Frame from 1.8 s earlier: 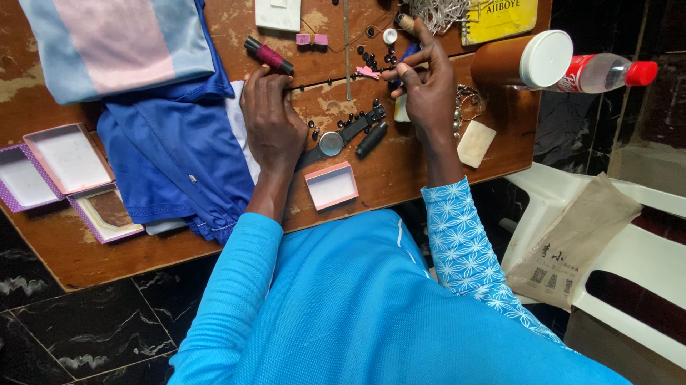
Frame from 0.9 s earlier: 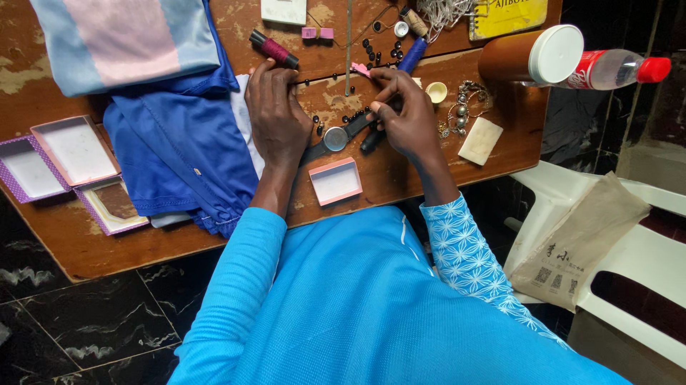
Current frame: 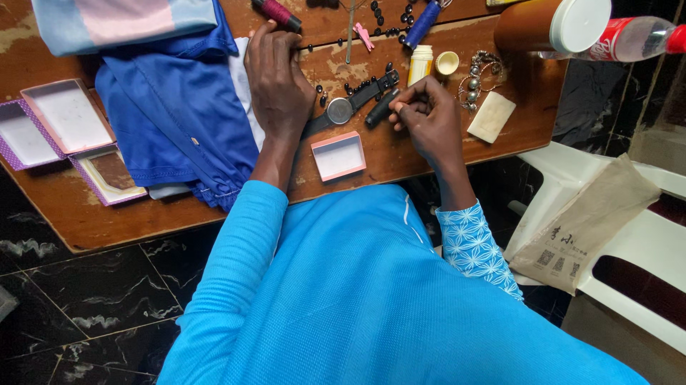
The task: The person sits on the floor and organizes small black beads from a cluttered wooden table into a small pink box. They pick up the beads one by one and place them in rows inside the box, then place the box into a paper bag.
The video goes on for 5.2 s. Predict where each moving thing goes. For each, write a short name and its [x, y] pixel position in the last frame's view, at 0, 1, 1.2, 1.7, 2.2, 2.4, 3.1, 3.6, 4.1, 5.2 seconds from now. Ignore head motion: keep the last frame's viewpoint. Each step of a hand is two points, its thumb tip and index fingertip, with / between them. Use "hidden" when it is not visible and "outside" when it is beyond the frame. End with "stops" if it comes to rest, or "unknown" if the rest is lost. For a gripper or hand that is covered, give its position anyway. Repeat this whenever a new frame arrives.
small pink box: [338, 156] [338, 156] [342, 140] [337, 142] [346, 137] [349, 131] [342, 149] [342, 149] [351, 154] [344, 141]
left hand: [292, 56]/[297, 41] [303, 83]/[293, 69] [330, 154]/[323, 123] [311, 155]/[328, 119] [329, 168]/[309, 120] [329, 165]/[317, 128] [331, 167]/[314, 124] [321, 161]/[341, 125] [337, 168]/[352, 121] [319, 160]/[328, 125]
right hand: [399, 103]/[403, 99] [373, 134]/[368, 129] [373, 133]/[370, 128] [375, 136]/[373, 132] [373, 133]/[375, 129] [375, 126]/[376, 123] [364, 130]/[364, 127] [366, 131]/[367, 128] [364, 133]/[364, 129] [348, 152]/[340, 143]

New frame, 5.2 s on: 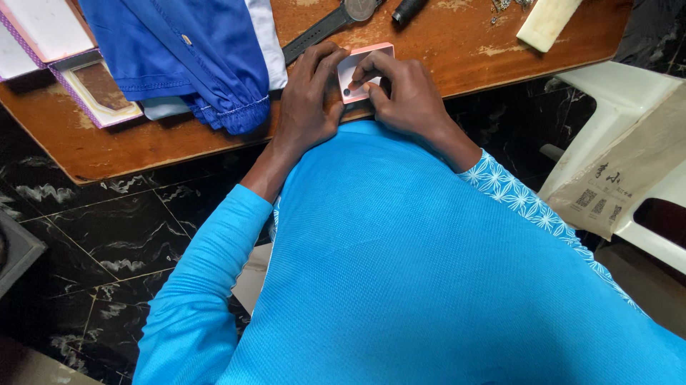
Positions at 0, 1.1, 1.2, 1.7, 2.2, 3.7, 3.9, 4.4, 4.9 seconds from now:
left hand: [337, 99]/[346, 53] [340, 103]/[348, 51] [340, 104]/[348, 49] [351, 108]/[343, 40] [344, 102]/[344, 40] stops
right hand: [370, 88]/[360, 76] [365, 96]/[358, 85] [367, 93]/[360, 81] outside outside [368, 78]/[368, 72] [384, 79]/[374, 70] [382, 91]/[373, 82] [379, 92]/[369, 83]

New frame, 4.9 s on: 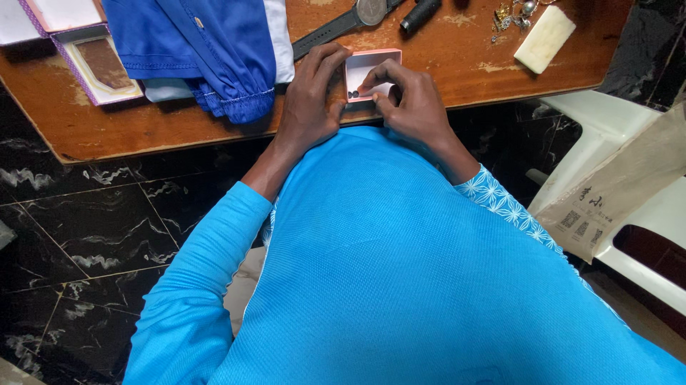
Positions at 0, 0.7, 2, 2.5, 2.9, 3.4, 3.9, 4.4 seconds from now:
black thread spool: [420, 14] [420, 14] [442, 18] [434, 18] [425, 31] stops
right hand: [378, 97]/[369, 88] [404, 42]/[406, 35] [419, 11]/[431, 9] [412, 4]/[420, 6] [385, 70]/[388, 68] [381, 87]/[374, 75] [380, 102]/[371, 73] [378, 103]/[369, 81]

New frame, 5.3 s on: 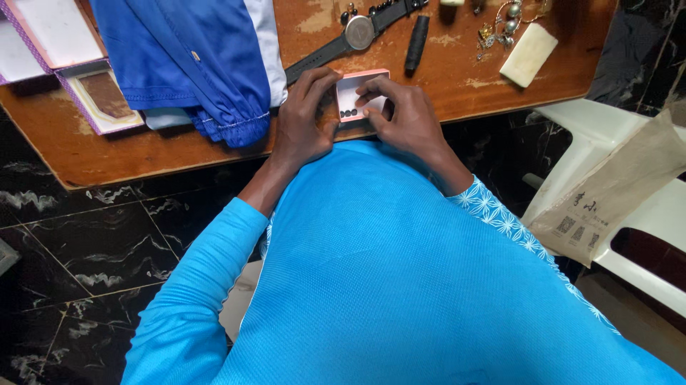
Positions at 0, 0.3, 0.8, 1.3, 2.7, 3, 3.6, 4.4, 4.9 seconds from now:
right hand: [371, 112]/[362, 90] [387, 42]/[383, 30] [386, 23]/[386, 16] [375, 1]/[379, 5] [370, 98]/[360, 84] [379, 114]/[368, 94] [380, 125]/[373, 91] [375, 128]/[369, 94] [391, 99]/[389, 72]

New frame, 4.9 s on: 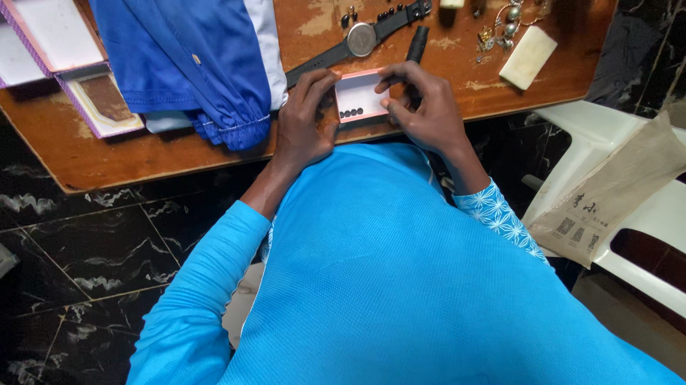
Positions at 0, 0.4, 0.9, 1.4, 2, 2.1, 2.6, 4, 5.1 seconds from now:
black thread spool: [417, 48] [415, 61] [406, 61] [409, 67] [414, 61] stops
right hand: [387, 99]/[385, 72] [426, 31]/[427, 21] [420, 26]/[418, 9] [410, 52]/[409, 48] [373, 107]/[378, 104] [374, 105]/[377, 101] [387, 116]/[384, 113] [401, 54]/[394, 43] outside

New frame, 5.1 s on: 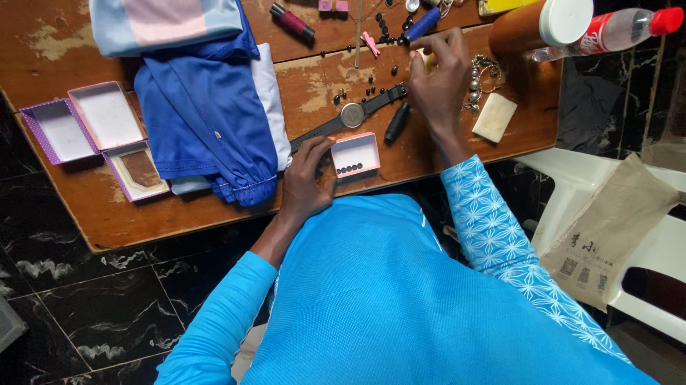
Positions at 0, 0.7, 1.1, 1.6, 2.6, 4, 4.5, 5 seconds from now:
right hand: [415, 54]/[414, 50] [412, 53]/[411, 48] [413, 50]/[409, 44] [409, 69]/[407, 65] [381, 168]/[376, 162] [371, 186]/[370, 174] [400, 89]/[402, 86] [391, 30]/[396, 27]

